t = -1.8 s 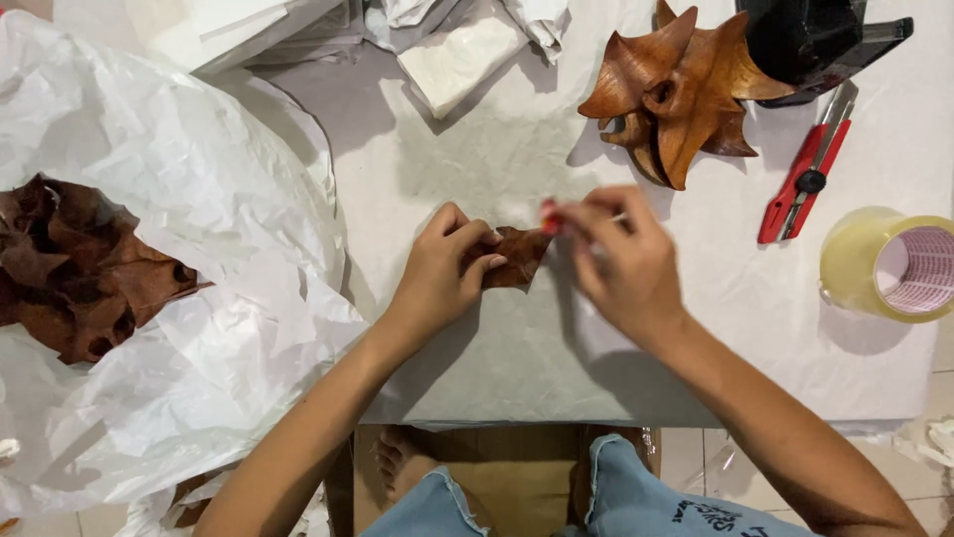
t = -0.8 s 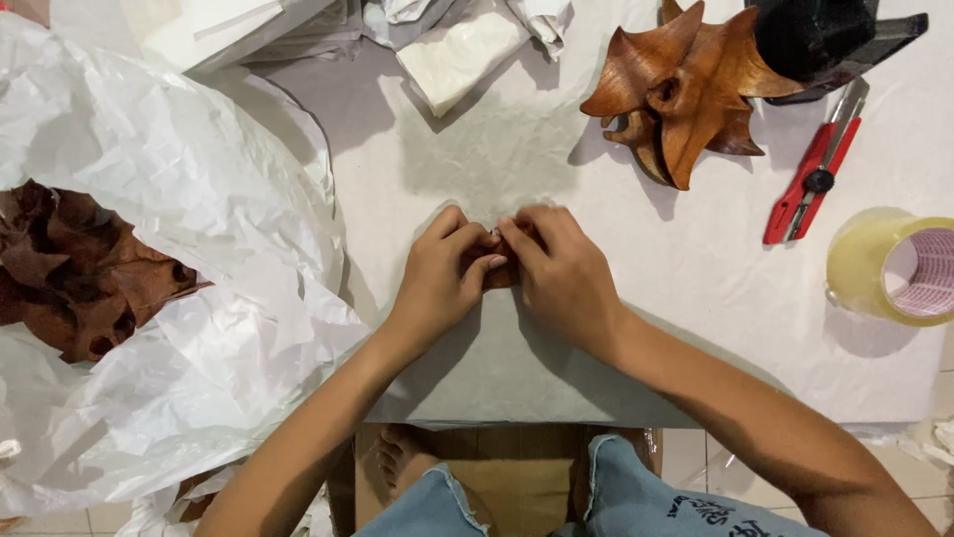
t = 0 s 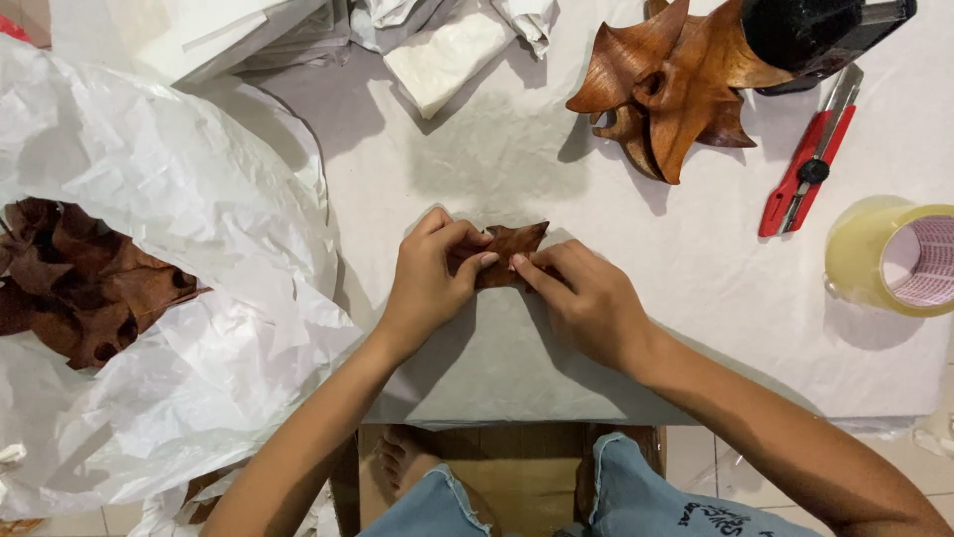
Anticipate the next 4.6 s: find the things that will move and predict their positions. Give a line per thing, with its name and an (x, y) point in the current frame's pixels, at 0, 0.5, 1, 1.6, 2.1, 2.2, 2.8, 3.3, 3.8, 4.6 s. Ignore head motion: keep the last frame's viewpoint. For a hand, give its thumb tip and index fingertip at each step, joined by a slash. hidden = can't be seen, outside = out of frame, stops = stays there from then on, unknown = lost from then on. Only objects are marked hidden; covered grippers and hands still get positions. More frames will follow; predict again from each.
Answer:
small brown spiky wooden piece: (507, 254) (507, 256) (507, 252) (505, 228) (502, 195) (503, 194) (500, 195) (497, 193) (494, 189) (496, 206)
red multicolored cloth: (519, 263) (539, 222) (529, 263) (541, 201) (527, 195) (523, 201) (541, 161) (530, 167) (508, 195) (510, 231)
left hand: (493, 254)/(484, 245) (492, 254)/(483, 245) (494, 255)/(487, 246) (496, 225)/(483, 216) (493, 196)/(487, 183) (495, 193)/(490, 181) (494, 196)/(484, 183) (493, 209)/(477, 175) (491, 206)/(475, 171) (472, 202)/(468, 192)
right hand: (542, 270)/(522, 265) (548, 223)/(541, 210) (542, 277)/(519, 266) (535, 210)/(532, 203) (526, 206)/(509, 192) (529, 211)/(509, 199) (534, 175)/(522, 167) (527, 171)/(521, 164) (524, 203)/(502, 197) (513, 234)/(510, 240)

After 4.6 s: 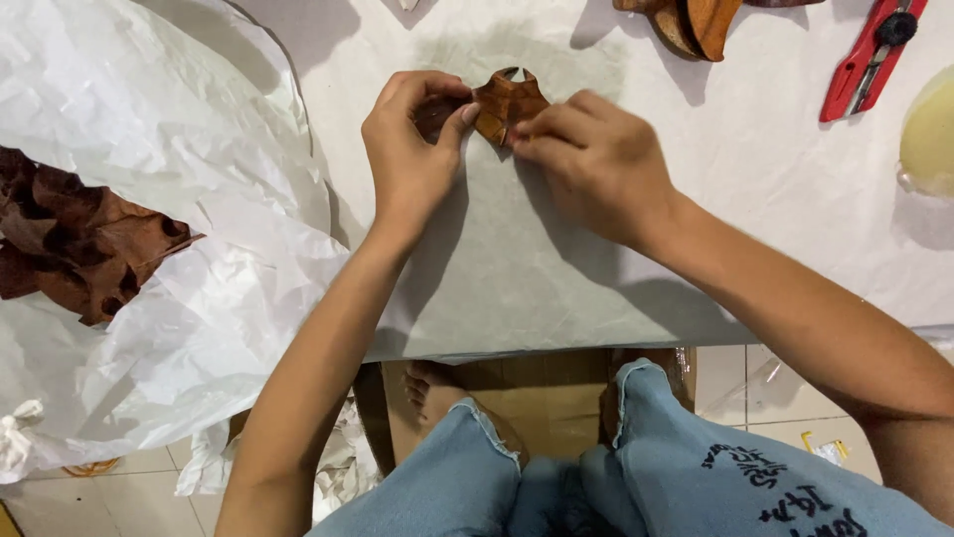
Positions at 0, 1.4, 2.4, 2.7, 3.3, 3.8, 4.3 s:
small brown spiky wooden piece: (499, 109) (473, 103) (499, 178) (503, 174) (496, 160) (475, 154) (485, 149)
red multicolored cloth: (517, 137) (537, 118) (523, 132) (520, 124) (504, 128) (510, 124) (508, 114)
left hand: (471, 106)/(465, 93) (469, 95)/(454, 57) (490, 112)/(490, 145) (491, 113)/(494, 148) (503, 146)/(477, 84) (500, 160)/(466, 77) (511, 161)/(479, 91)
right hand: (522, 140)/(519, 148) (510, 115)/(512, 86) (504, 143)/(499, 104) (519, 116)/(517, 114) (514, 122)/(501, 120) (509, 148)/(473, 108) (521, 113)/(503, 80)

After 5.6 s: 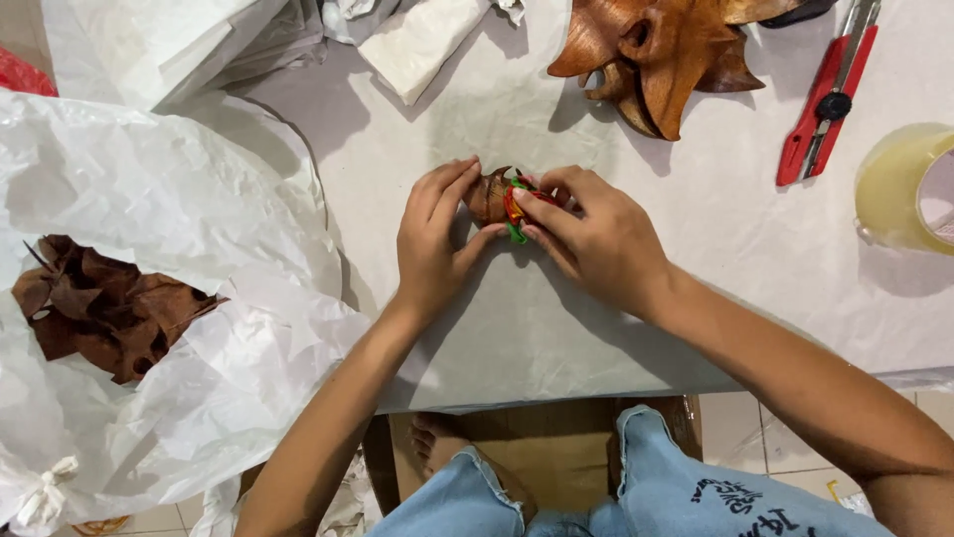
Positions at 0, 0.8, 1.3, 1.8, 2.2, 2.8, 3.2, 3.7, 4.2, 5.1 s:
small brown spiky wooden piece: (493, 198) (500, 206) (496, 204) (488, 201) (492, 205) (483, 200) (484, 204) (477, 209) (510, 205) (512, 205)
red multicolored cloth: (522, 206) (532, 217) (527, 210) (485, 221) (521, 214) (516, 180) (519, 179) (461, 207) (491, 201) (482, 191)
left hand: (508, 222)/(478, 166) (515, 232)/(493, 171) (517, 234)/(492, 174) (501, 226)/(488, 177) (515, 233)/(488, 177) (512, 231)/(469, 177) (515, 231)/(464, 177) (500, 227)/(467, 167) (506, 224)/(493, 167) (475, 200)/(471, 169)
right hand: (528, 220)/(520, 193) (542, 218)/(532, 207) (530, 197)/(532, 204) (478, 215)/(490, 226) (529, 214)/(531, 210) (511, 177)/(500, 154) (509, 170)/(514, 158) (460, 209)/(469, 198) (517, 201)/(506, 174) (510, 206)/(500, 168)

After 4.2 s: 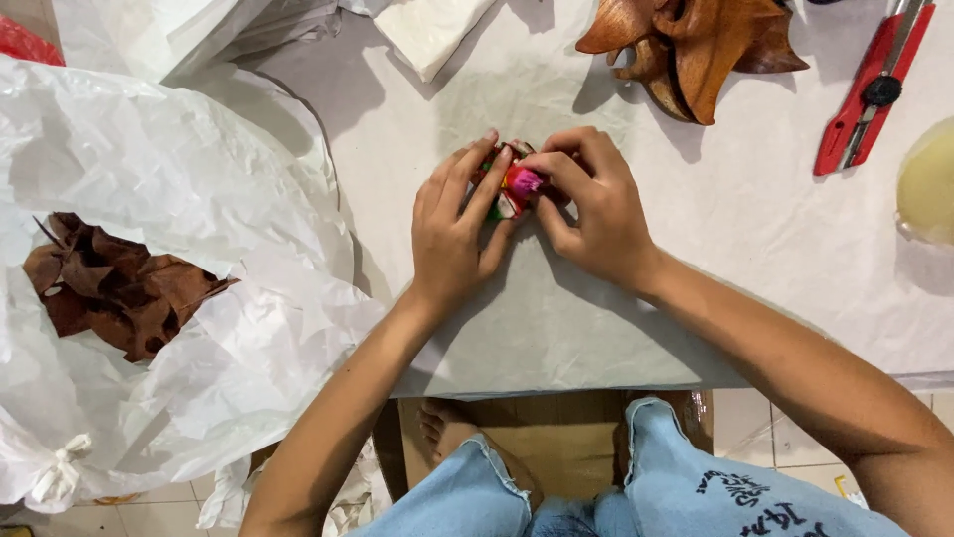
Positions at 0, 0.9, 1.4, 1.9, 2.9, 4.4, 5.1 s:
small brown spiky wooden piece: (529, 191) (531, 191) (523, 193) (519, 182) (524, 191) (511, 180) (507, 183)
red multicolored cloth: (510, 186) (500, 176) (498, 156) (477, 149) (477, 207) (485, 173) (475, 172)
left hand: (524, 211)/(513, 151) (493, 185)/(489, 153) (481, 172)/(478, 190) (459, 183)/(479, 159) (476, 202)/(480, 209) (497, 204)/(499, 211) (483, 193)/(495, 196)
right hand: (536, 187)/(526, 159) (528, 192)/(521, 152) (515, 207)/(527, 142) (539, 184)/(553, 130) (546, 180)/(552, 137) (539, 186)/(549, 149) (530, 201)/(550, 169)

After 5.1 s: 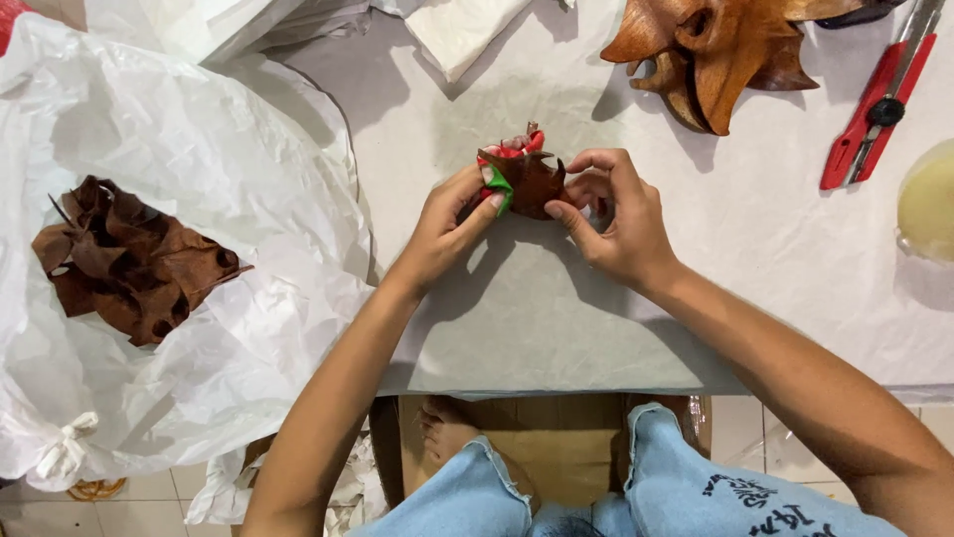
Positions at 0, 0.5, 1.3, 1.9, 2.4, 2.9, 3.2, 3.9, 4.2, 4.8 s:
small brown spiky wooden piece: (529, 182) (522, 185) (526, 204) (538, 198) (547, 193) outside outside outside outside outside
red multicolored cloth: (501, 169) (470, 171) (481, 218) (506, 178) (503, 200) (483, 197) (482, 200) (484, 196) (489, 202) (441, 249)
left hand: (507, 189)/(518, 194) (481, 163)/(497, 180) (502, 183)/(491, 227) (512, 193)/(512, 205) (517, 204)/(497, 222) (475, 181)/(475, 216) (478, 184)/(474, 218) (480, 186)/(472, 216) (463, 204)/(486, 187) (436, 244)/(437, 260)
right hand: (549, 202)/(571, 171) (548, 203)/(568, 167) (551, 206)/(559, 180) (564, 187)/(566, 171) (570, 175)/(575, 169) (731, 9)/outside (673, 19)/(676, 3) (637, 90)/outside (619, 103)/(635, 7) (556, 202)/(536, 183)

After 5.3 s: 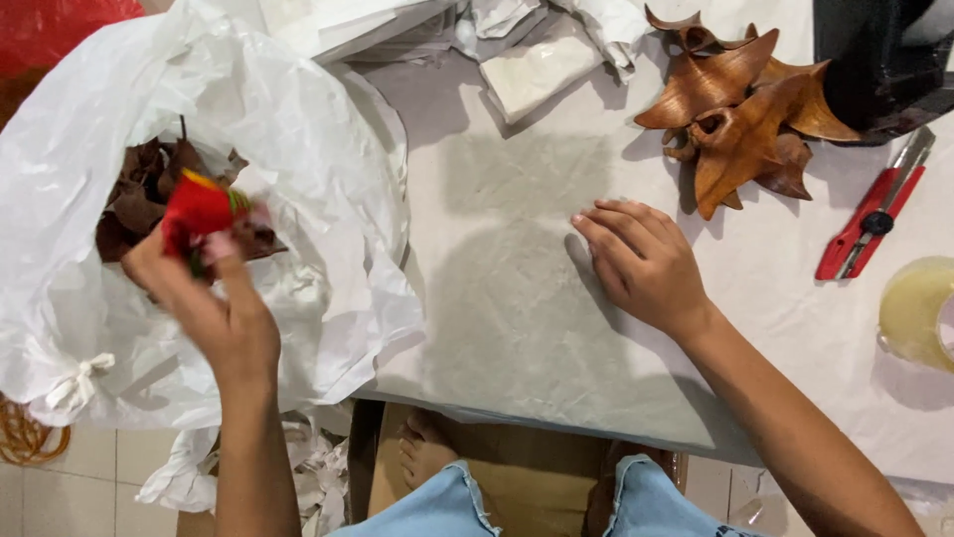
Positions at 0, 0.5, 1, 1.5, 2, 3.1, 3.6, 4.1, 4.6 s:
red multicolored cloth: (201, 219) (269, 169) stops
crumpled white tissue: (291, 294) (291, 294) (232, 223) (557, 256) (552, 271) (546, 255) (591, 304) (578, 290) (543, 304)
left hand: (217, 236)/(176, 214) (305, 237)/(242, 214) (185, 241)/(177, 236) (519, 271)/(521, 283) (526, 266)/(521, 246) (546, 273)/(527, 265) (527, 280)/(556, 272) (530, 286)/(529, 296) (527, 323)/(542, 287)
right hand: (590, 244)/(571, 221) (589, 240)/(572, 220) (594, 234)/(577, 222) (561, 295)/(582, 270) (576, 273)/(573, 258) (615, 287)/(600, 261) (598, 270)/(617, 234) (602, 263)/(623, 257) (591, 283)/(573, 276)

